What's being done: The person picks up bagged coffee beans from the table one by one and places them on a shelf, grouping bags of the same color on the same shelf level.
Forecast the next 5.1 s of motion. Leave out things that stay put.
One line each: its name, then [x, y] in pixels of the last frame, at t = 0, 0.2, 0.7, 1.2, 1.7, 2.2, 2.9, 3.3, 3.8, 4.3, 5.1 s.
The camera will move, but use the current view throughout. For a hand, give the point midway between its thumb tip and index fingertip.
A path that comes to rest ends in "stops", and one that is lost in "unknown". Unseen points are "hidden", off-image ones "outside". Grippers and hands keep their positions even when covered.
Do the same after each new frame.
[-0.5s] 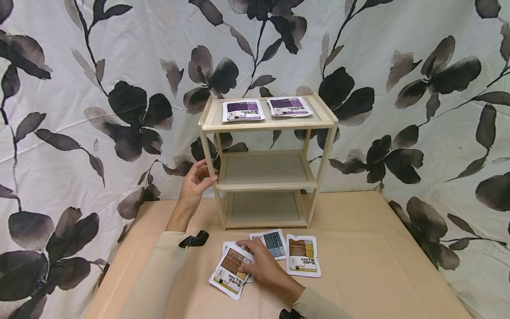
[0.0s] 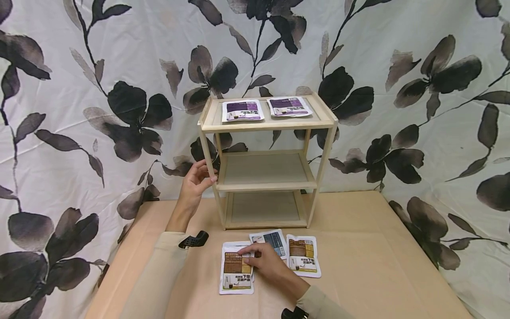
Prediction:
brown and yellow coffee bag: [237, 270] [235, 272] [232, 275] [233, 274] [231, 274] [238, 271] [246, 261] [248, 254] [251, 248] [256, 233] [268, 204]
right hand: [246, 258] [244, 260] [240, 268] [241, 263] [240, 269] [246, 265] [256, 254] [259, 248] [263, 242] [270, 227] [284, 198]

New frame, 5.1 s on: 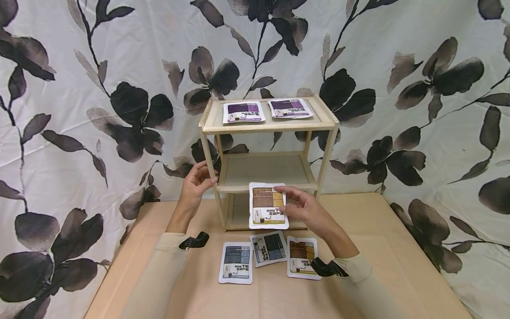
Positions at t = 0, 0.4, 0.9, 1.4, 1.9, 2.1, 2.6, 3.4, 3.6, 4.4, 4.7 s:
brown and yellow coffee bag: [269, 206] [271, 193] [273, 177] [276, 168] [279, 164] [280, 164] [281, 163] [284, 162] stops
right hand: [284, 199] [288, 188] [289, 173] [291, 161] [294, 158] [295, 157] [297, 157] [299, 160] [301, 161] [308, 166] [302, 173]

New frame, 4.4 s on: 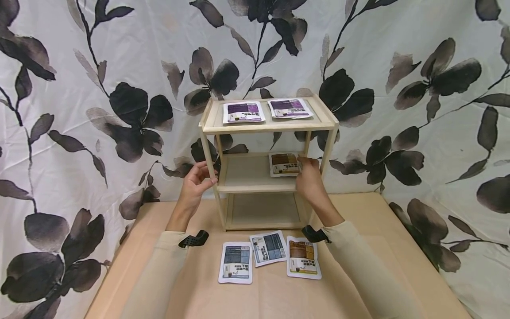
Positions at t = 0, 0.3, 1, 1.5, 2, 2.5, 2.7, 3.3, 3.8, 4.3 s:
right hand: [308, 167] [302, 173] [294, 198] [296, 214] [299, 225] [306, 234] [310, 237] [311, 249] stops

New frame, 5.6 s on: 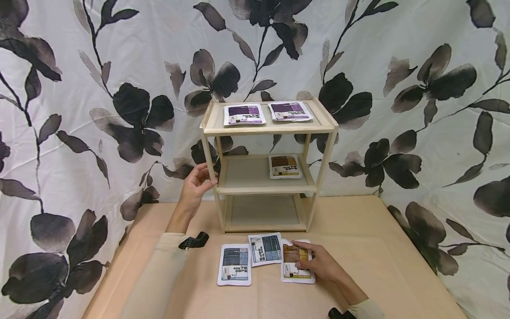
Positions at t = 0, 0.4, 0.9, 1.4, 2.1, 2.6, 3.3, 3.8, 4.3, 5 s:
brown and yellow coffee bag: [297, 261] [298, 260] [293, 249] [283, 238] [275, 225] [274, 209] [264, 180] [258, 171] [252, 165] [248, 166]
right hand: [299, 254] [301, 252] [298, 240] [291, 229] [284, 217] [282, 200] [275, 172] [266, 163] [261, 158] [260, 159]

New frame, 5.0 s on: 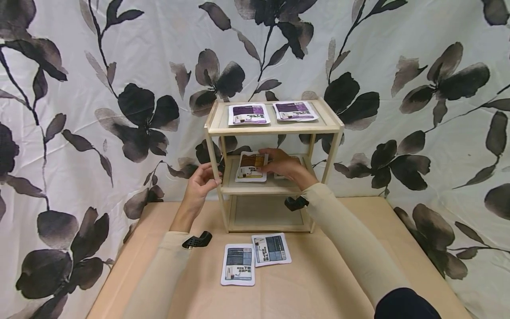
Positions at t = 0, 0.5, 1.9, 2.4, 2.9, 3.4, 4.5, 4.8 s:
right hand: [264, 160] [266, 160] [261, 203] [256, 225] [252, 240] [251, 245] [245, 262] [244, 260]

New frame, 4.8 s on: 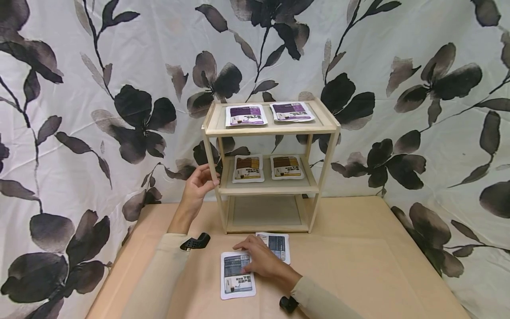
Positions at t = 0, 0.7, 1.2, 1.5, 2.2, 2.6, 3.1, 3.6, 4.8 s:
blue and white coffee bag: [237, 275] [237, 273] [238, 267] [246, 256] [252, 247] [259, 240] [265, 229] [271, 219] [280, 210]
right hand: [242, 261] [245, 264] [247, 263] [255, 251] [262, 242] [269, 234] [276, 223] [283, 213] [293, 202]

